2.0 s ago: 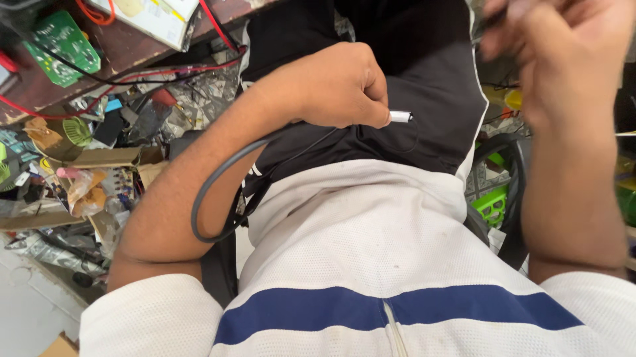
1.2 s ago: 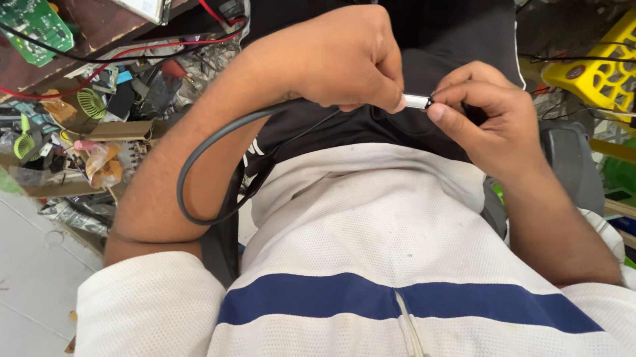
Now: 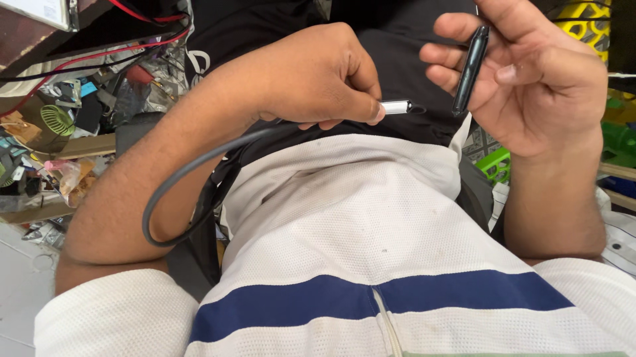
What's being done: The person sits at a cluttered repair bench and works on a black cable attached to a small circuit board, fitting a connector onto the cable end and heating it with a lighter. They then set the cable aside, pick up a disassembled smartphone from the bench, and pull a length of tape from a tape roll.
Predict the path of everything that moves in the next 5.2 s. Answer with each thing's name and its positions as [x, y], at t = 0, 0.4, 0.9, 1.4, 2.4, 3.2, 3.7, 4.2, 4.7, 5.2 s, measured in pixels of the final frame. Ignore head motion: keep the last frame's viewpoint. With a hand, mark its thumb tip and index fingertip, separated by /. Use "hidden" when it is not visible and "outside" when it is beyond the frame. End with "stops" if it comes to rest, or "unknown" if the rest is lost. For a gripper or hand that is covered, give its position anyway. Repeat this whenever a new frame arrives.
black neckband earphone cable: [240, 141] [246, 162] [260, 166] [274, 185] [288, 190] [301, 177] [288, 182] [276, 193] [312, 178] [306, 172]
small black plastic casing cover: [470, 70] [469, 112] [375, 250] [435, 191] [390, 138] [408, 134] [398, 136] [396, 137] [411, 136] [420, 137]
left hand: [378, 116]/[367, 121] [377, 125]/[361, 130] [390, 134]/[383, 138] [363, 167]/[390, 142] [372, 182]/[394, 145] [385, 160]/[408, 137] [381, 154]/[405, 139] [395, 152]/[385, 143] [386, 141]/[379, 144] [356, 146]/[346, 150]
right hand: [504, 75]/outside [477, 139]/[483, 20] [408, 257]/[380, 249] [421, 202]/[423, 194] [398, 145]/[385, 137] [440, 141]/[437, 107] [429, 139]/[421, 119] [420, 143]/[417, 125] [402, 148]/[414, 125] [414, 144]/[435, 111]

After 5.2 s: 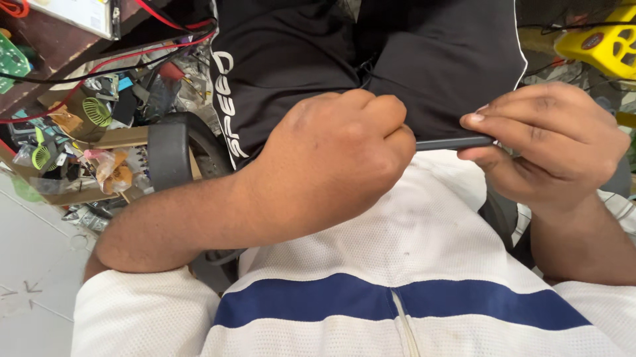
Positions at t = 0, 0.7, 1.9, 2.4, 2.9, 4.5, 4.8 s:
black neckband earphone cable: [333, 174] [340, 168] [352, 163] [336, 167] [311, 167] [476, 31] [432, 80]
small black plastic casing cover: [452, 144] [456, 146] [460, 144] [444, 128] [428, 127] hidden hidden
left hand: [384, 150]/[375, 154] [432, 164]/[377, 163] [413, 150]/[415, 146] [428, 149]/[417, 123] [390, 132]/[427, 115] [301, 51]/[268, 15] [247, 82]/[239, 47]
right hand: [444, 149]/[469, 117] [461, 155]/[478, 121] [437, 152]/[456, 124] [465, 127]/[466, 133] [465, 93]/[472, 144] unknown

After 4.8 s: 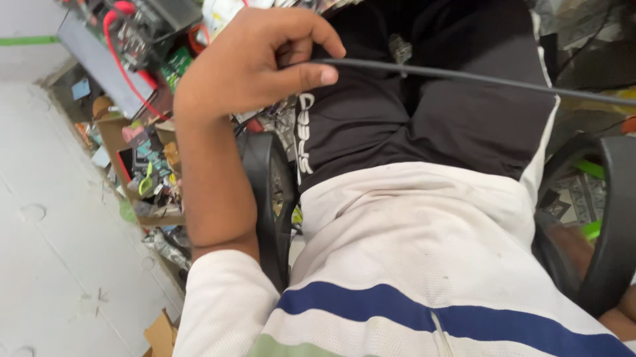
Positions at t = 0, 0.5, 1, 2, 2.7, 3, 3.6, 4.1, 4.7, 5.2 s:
black neckband earphone cable: [462, 76] [299, 79] [359, 84] [336, 131] [379, 207] [307, 190] [394, 150] [408, 154] [417, 169] [424, 185]
left hand: [332, 77]/[328, 60] [303, 11]/[323, 53] [323, 51]/[372, 69] [273, 83]/[356, 102] [346, 203]/[398, 228] [319, 238]/[347, 237] [342, 197]/[342, 183] [383, 172]/[375, 155] [418, 170]/[407, 157] [428, 162]/[430, 151]

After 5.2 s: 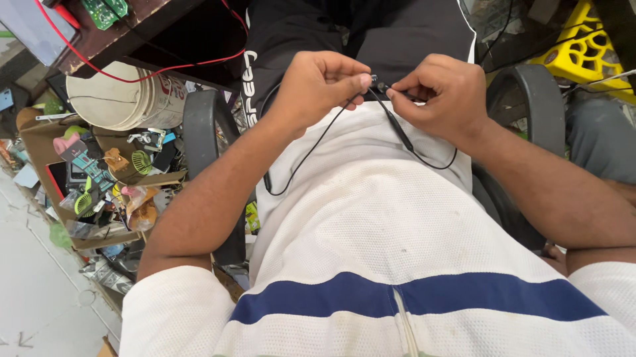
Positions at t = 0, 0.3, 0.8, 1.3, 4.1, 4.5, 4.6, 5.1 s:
left hand: [368, 79]/[369, 73] [374, 90]/[372, 80] [375, 110]/[370, 101] [353, 143]/[358, 129] [384, 125]/[390, 116] [383, 119]/[383, 114] [390, 104]/[387, 102] [339, 46]/[336, 46]
right hand: [392, 89]/[401, 86] [391, 92]/[400, 89] [395, 71]/[388, 77] [358, 84]/[361, 85] unknown

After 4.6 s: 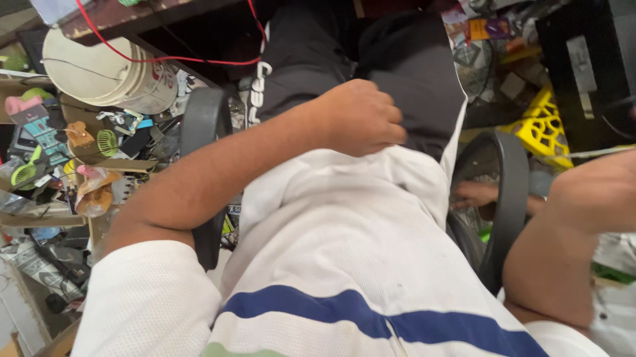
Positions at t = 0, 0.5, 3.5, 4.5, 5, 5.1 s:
left hand: [391, 142]/[389, 140] [352, 79]/[348, 78] outside outside outside outside
right hand: [553, 126]/[588, 90] [368, 23]/[367, 3] unknown

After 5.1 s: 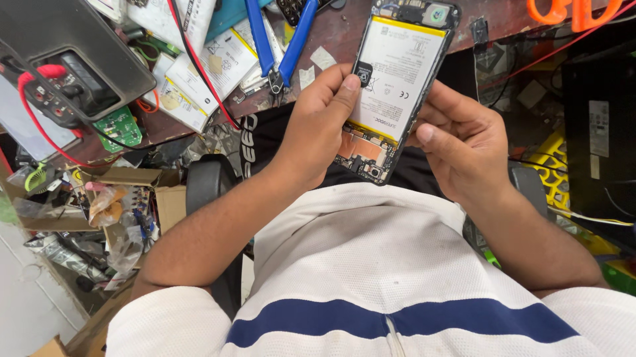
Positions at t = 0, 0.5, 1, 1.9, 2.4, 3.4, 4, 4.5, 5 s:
disassembled smartphone: [397, 89] [398, 84] [401, 86] [404, 79] [410, 89] [386, 106] [409, 49] [400, 38] [393, 43]
left hand: [354, 80]/[375, 79] [352, 79]/[372, 78] [356, 80]/[372, 76] [358, 84]/[377, 83] [364, 88]/[379, 85] [384, 155]/[375, 69] [379, 77]/[422, 17] [373, 62]/[395, 16] [365, 90]/[377, 27]
right hand: [424, 130]/[418, 77] [423, 126]/[415, 76] [428, 130]/[421, 84] [431, 121]/[420, 83] [479, 90]/[465, 51] [431, 97]/[414, 70] [454, 85]/outside [465, 54]/[497, 3] [359, 291]/[389, 258]

